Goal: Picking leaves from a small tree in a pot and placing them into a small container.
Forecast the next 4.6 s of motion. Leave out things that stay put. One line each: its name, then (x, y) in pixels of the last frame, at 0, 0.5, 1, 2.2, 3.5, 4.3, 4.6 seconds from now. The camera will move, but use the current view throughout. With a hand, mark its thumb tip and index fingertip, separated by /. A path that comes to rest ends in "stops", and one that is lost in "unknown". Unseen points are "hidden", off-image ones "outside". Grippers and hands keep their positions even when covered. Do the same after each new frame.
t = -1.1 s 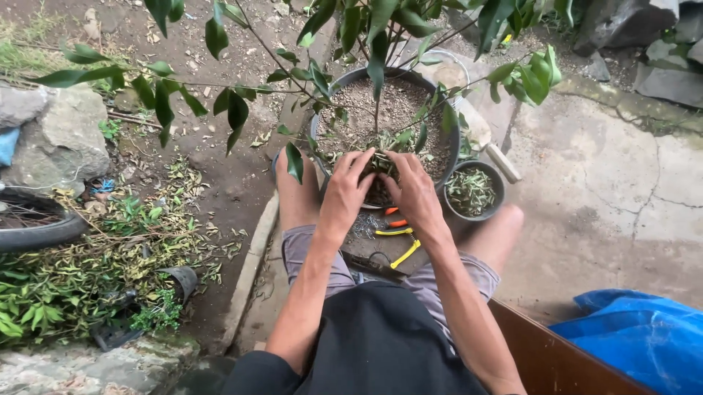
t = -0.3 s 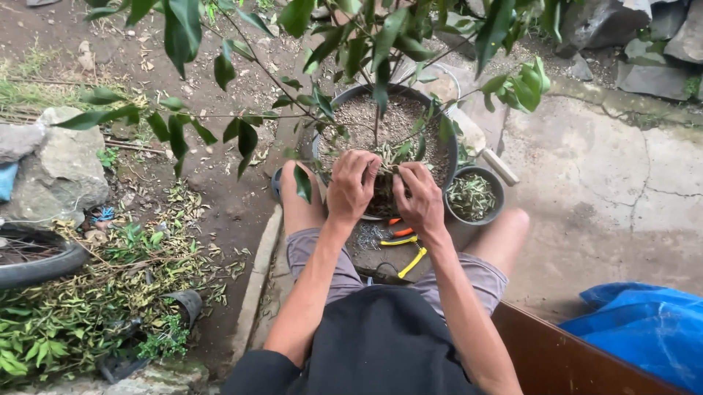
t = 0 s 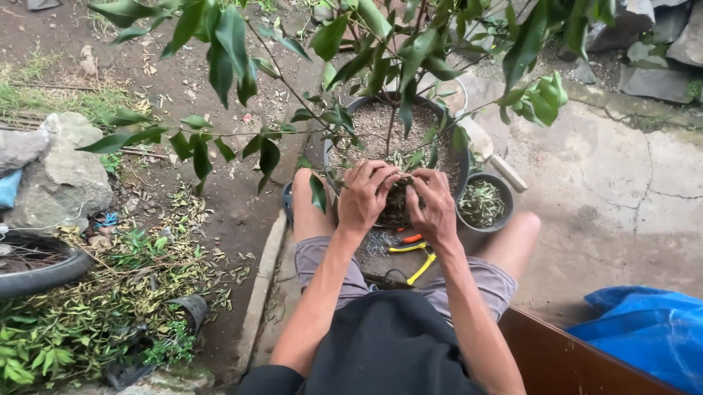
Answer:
bunch of small dried leaves: (401, 179) (401, 177) (406, 182) (413, 195) (396, 183) (398, 186) (398, 193)
left hand: (399, 179)/(396, 171) (397, 179)/(395, 172) (404, 185)/(406, 174) (403, 189)/(409, 174) (376, 205)/(383, 174) (392, 194)/(396, 180) (390, 212)/(385, 193)
right hand: (411, 186)/(405, 180) (415, 183)/(410, 172) (417, 184)/(413, 177) (508, 212)/(511, 196) (409, 194)/(409, 173) (405, 198)/(404, 189) (412, 197)/(414, 190)

